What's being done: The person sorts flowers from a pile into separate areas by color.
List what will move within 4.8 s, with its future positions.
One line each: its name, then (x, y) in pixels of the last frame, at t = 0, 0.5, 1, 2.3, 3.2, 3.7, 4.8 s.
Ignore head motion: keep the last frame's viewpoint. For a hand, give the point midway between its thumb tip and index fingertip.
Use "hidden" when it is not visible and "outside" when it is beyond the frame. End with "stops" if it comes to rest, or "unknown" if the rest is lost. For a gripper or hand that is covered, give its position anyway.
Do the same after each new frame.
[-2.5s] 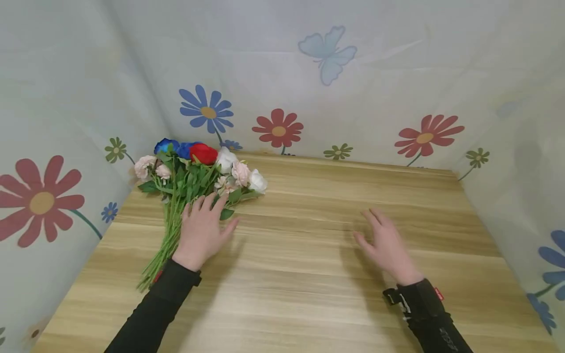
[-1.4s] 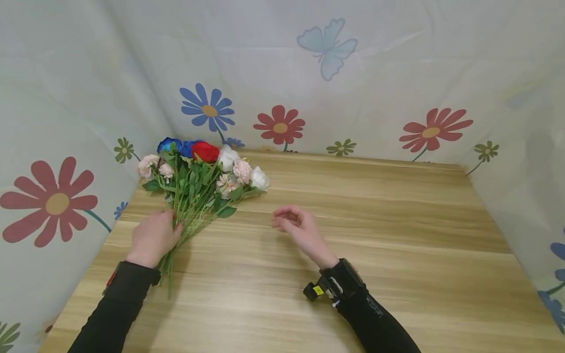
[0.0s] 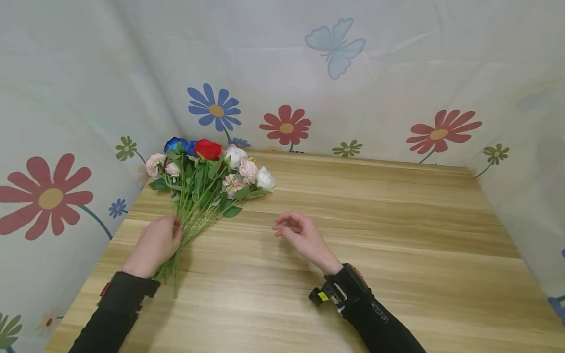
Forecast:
white rose with leafy stem: (212, 189) (206, 179) (232, 163) (304, 186) (317, 189) (340, 196) (425, 206)
left hand: (188, 225) (193, 219) (222, 205) (307, 226) (311, 228) (307, 221) (316, 223)
right hand: (282, 224) (285, 224) (294, 222) (309, 204) (317, 206) (339, 213) (424, 224)

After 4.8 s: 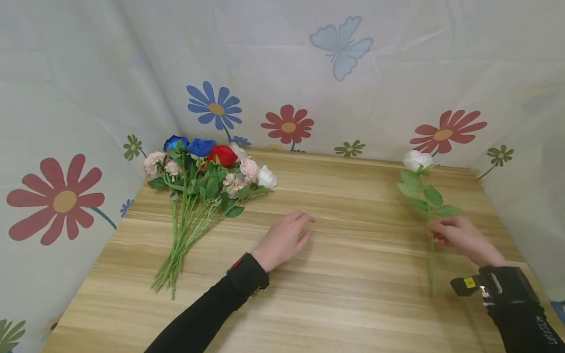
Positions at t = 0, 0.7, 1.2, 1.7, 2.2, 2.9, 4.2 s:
white rose with leafy stem: (428, 208) (453, 215) (450, 216) stops
left hand: (317, 224) (344, 235) (342, 236) (343, 233) (353, 231) (325, 223) (223, 214)
right hand: (426, 226) (455, 237) unknown

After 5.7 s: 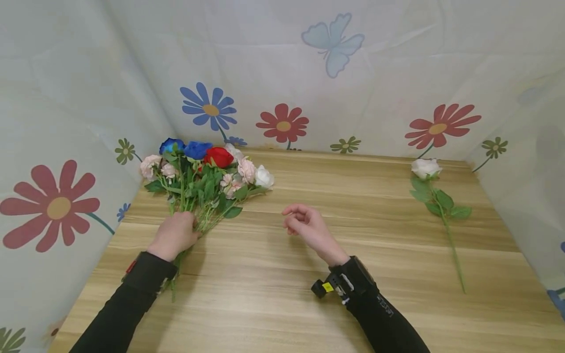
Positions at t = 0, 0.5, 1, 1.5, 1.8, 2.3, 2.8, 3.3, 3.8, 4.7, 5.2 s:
white rose with leafy stem: (211, 190) (211, 189) (215, 177) (225, 168) (242, 165) (279, 169) (299, 169) (305, 172) (306, 174) (342, 181) (374, 189)
left hand: (203, 230) (206, 226) (208, 218) (222, 213) (242, 210) (278, 212) (302, 210) (311, 214) (314, 215) (295, 216) (283, 216)
right hand: (290, 216) (289, 217) (290, 218) (298, 217) (304, 215) (315, 212) (312, 232) (306, 244) (308, 244) (346, 247) (384, 255)

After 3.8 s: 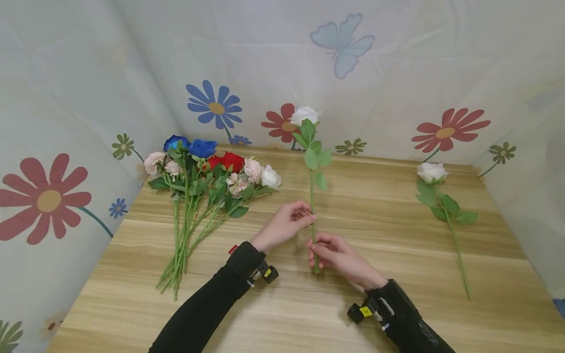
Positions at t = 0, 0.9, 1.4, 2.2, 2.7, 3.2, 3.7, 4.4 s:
white rose with leafy stem: (312, 175) (348, 183) (380, 191) (428, 201) (428, 210) stops
left hand: (318, 216) (300, 217) (288, 216) (282, 218) (281, 216) (279, 216) stops
right hand: (312, 245) (350, 249) (389, 258) (445, 267) (460, 263) (447, 247) stops

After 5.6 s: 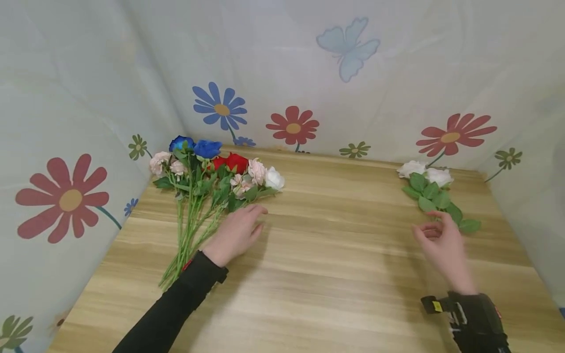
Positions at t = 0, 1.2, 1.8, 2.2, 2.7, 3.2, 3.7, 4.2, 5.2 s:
blue rose with thin stem: (191, 191) (191, 191) (191, 191) (191, 191) (190, 192) (187, 191) (184, 185) (197, 177) (233, 174)
left hand: (271, 217) (214, 208) (200, 216) (199, 225) (197, 220) (191, 216) (192, 214) (203, 208) (241, 208)
right hand: (419, 218) (312, 199) (285, 205) (279, 210) (275, 213) (277, 214) (281, 214) (291, 214) (310, 217)

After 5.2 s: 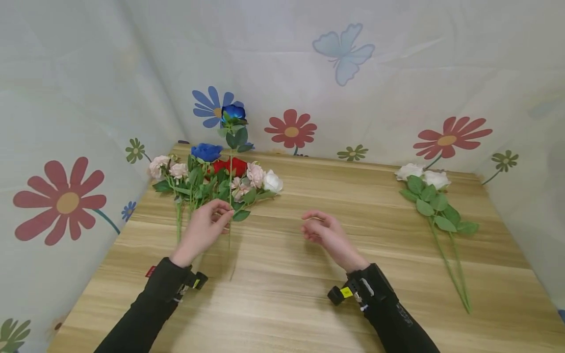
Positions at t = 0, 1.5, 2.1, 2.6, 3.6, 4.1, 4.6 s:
blue rose with thin stem: (231, 176) (301, 199) (303, 199) (303, 198) (320, 207) (341, 209) (370, 213)
left hand: (240, 211) (301, 238) (307, 241) (309, 245) (292, 225) (285, 219) (305, 221)
right hand: (308, 219) (307, 208) (306, 210) (306, 213) (321, 217) (343, 218) (371, 218)

